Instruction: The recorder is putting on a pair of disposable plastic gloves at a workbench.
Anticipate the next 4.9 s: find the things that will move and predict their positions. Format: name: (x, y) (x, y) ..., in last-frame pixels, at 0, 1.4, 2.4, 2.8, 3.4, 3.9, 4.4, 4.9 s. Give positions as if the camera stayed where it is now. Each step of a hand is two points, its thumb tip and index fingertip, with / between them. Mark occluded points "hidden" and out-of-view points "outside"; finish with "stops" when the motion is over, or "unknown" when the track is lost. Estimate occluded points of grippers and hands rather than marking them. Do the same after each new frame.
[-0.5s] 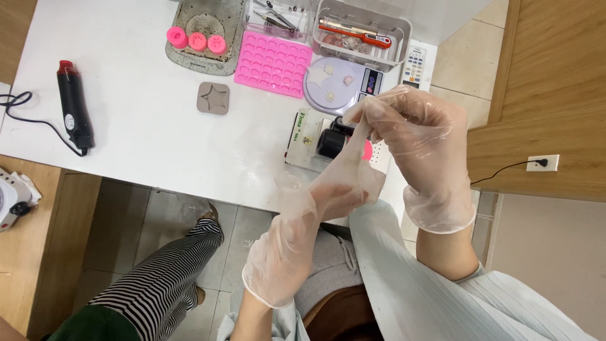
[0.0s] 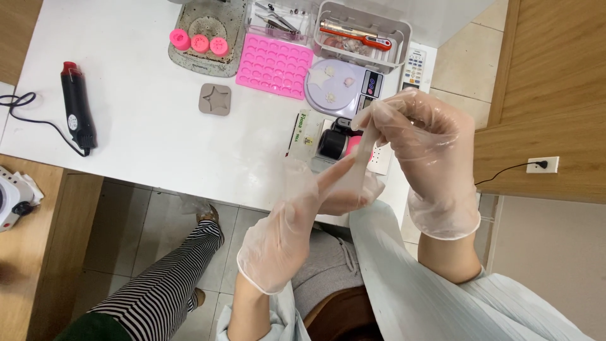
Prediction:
left hand: (292, 195)/(344, 155) (299, 205)/(330, 176) (243, 196)/(333, 171) (257, 193)/(332, 176) (301, 190)/(355, 165) (252, 194)/(342, 172) (263, 177)/(336, 153) (340, 131)/(368, 124)
right hand: (379, 108)/(372, 122) (378, 135)/(368, 131) (369, 186)/(368, 174) (373, 172)/(370, 158) (368, 172)/(364, 161) (373, 166)/(361, 158) (362, 171)/(359, 156) (396, 137)/(384, 138)

